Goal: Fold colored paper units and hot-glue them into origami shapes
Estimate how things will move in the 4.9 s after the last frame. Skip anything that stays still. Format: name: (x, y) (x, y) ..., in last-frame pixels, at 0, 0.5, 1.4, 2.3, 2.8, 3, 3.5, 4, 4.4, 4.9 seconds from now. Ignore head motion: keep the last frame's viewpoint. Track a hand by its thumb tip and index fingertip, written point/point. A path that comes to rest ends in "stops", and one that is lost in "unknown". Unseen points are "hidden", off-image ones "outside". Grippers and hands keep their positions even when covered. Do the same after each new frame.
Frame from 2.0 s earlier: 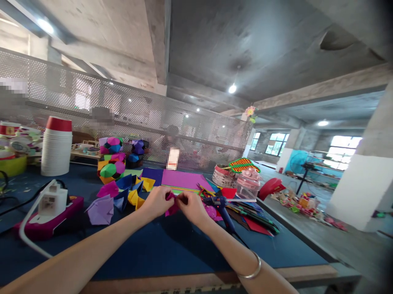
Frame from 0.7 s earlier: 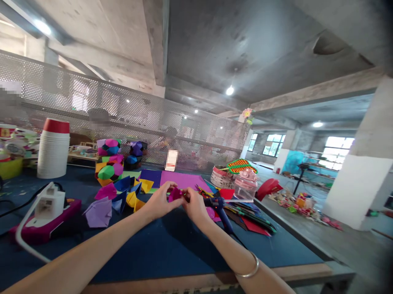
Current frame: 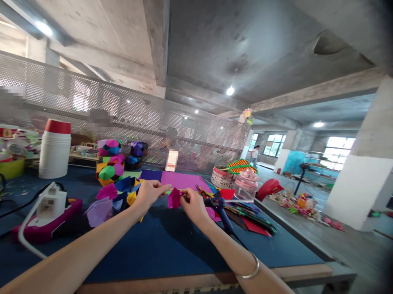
magenta folded paper unit: (174, 198) (172, 203) (171, 202) (169, 198) (169, 201) (168, 202) (168, 203) (168, 203) stops
blue hot glue gun: (217, 203) (217, 203) (217, 203) (199, 188) (192, 204) stops
left hand: (170, 184)/(165, 192) (173, 198)/(175, 200) (171, 198)/(169, 203) (168, 197)/(169, 199) (167, 196)/(166, 200) (167, 198)/(167, 201) (167, 200)/(167, 202) (167, 198)/(166, 202) (167, 198)/(165, 203) (166, 195)/(162, 200)
right hand: (182, 197)/(180, 197) (177, 199)/(175, 195) (199, 210)/(196, 208) (194, 195)/(194, 194) (188, 208)/(190, 204) stops

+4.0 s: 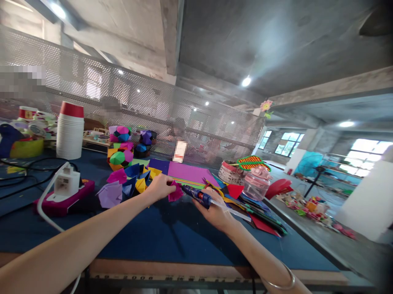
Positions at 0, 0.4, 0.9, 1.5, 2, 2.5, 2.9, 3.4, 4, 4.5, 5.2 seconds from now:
magenta folded paper unit: (176, 193) (176, 192) (175, 190) (177, 190) (178, 193) (178, 195) (178, 201) stops
blue hot glue gun: (201, 198) (200, 197) (202, 197) (220, 196) stops
left hand: (174, 188)/(173, 191) (174, 188)/(172, 192) (174, 184)/(170, 189) (176, 185)/(175, 189) (179, 189)/(180, 191) (180, 191)/(181, 194) (179, 195)/(182, 198) (176, 195)/(178, 199) (175, 196)/(177, 200) (175, 196)/(175, 200) (177, 193)/(180, 196)
right hand: (195, 200)/(196, 195) (195, 200)/(196, 195) (197, 199)/(198, 196) (216, 202)/(219, 204) (210, 199)/(207, 203) (186, 187)/(188, 192) (184, 193)/(186, 194) (185, 194)/(185, 197) (184, 197)/(185, 198) (185, 196)/(182, 197) (185, 194)/(184, 200)

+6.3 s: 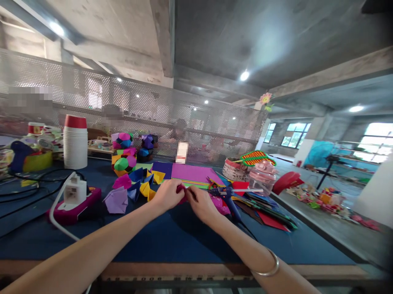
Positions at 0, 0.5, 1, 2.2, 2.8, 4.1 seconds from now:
magenta folded paper unit: (182, 192) (138, 166) hidden (119, 183) stops
yellow folded paper unit: (150, 194) (150, 194) (150, 194) (150, 194) (150, 194) (165, 190)
yellow folded paper unit: (144, 189) (144, 189) (144, 189) (173, 199) (175, 196) (175, 194)
left hand: (181, 190)/(183, 192) (136, 161)/(138, 159) (135, 167)/(135, 168) (171, 184)/(166, 187) (136, 183)/(140, 184) (164, 186)/(163, 187)
right hand: (188, 191)/(187, 199) (188, 195)/(184, 193) (189, 196)/(184, 194) (185, 197)/(183, 199) (186, 198)/(182, 199) (182, 199)/(181, 197)

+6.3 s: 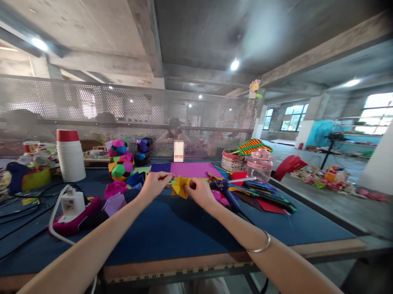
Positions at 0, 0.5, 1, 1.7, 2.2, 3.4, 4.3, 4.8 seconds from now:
left hand: (174, 177)/(175, 176) (174, 182)/(170, 185) (168, 175)/(163, 185) (175, 181)/(172, 188) (176, 185)/(172, 188) (173, 183)/(177, 185) (174, 184)/(178, 185) (176, 187)/(178, 185)
right hand: (186, 186)/(192, 191) (186, 186)/(192, 191) (187, 187)/(192, 192) (189, 185)/(194, 189) (189, 186)/(195, 190) (183, 185)/(181, 189) (183, 185)/(181, 185) (180, 188)/(182, 191)

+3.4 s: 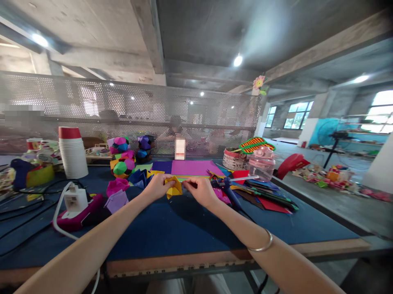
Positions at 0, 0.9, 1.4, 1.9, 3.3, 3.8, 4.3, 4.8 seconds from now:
yellow folded paper unit: (172, 189) (173, 188) (174, 190) (175, 189) (178, 188) (176, 191) (177, 195) (178, 195)
yellow folded paper unit: (177, 187) (179, 186) (179, 189) (179, 187) (182, 188) (180, 192) (182, 195) (183, 195)

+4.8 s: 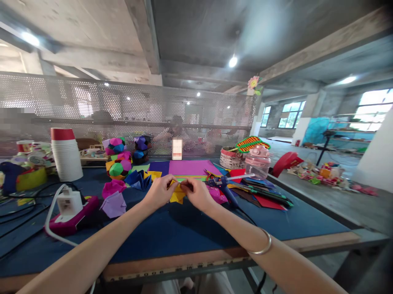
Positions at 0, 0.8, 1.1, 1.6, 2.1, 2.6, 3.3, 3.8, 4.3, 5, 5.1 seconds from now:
yellow folded paper unit: (176, 195) (177, 200) (178, 195) (176, 187) (175, 190) (176, 190) (176, 190) (174, 194) stops
yellow folded paper unit: (181, 195) (181, 199) (180, 191) (180, 185) (179, 189) (180, 189) (180, 189) (180, 194) stops
left hand: (177, 183)/(177, 187) (175, 190)/(176, 194) (176, 187)/(176, 191) (172, 183)/(177, 175) (175, 180)/(175, 183) (176, 181)/(177, 181) (178, 183)/(178, 181) (179, 183)/(177, 184) (179, 188)/(178, 183) (181, 186)/(177, 188) (181, 186)/(177, 188)

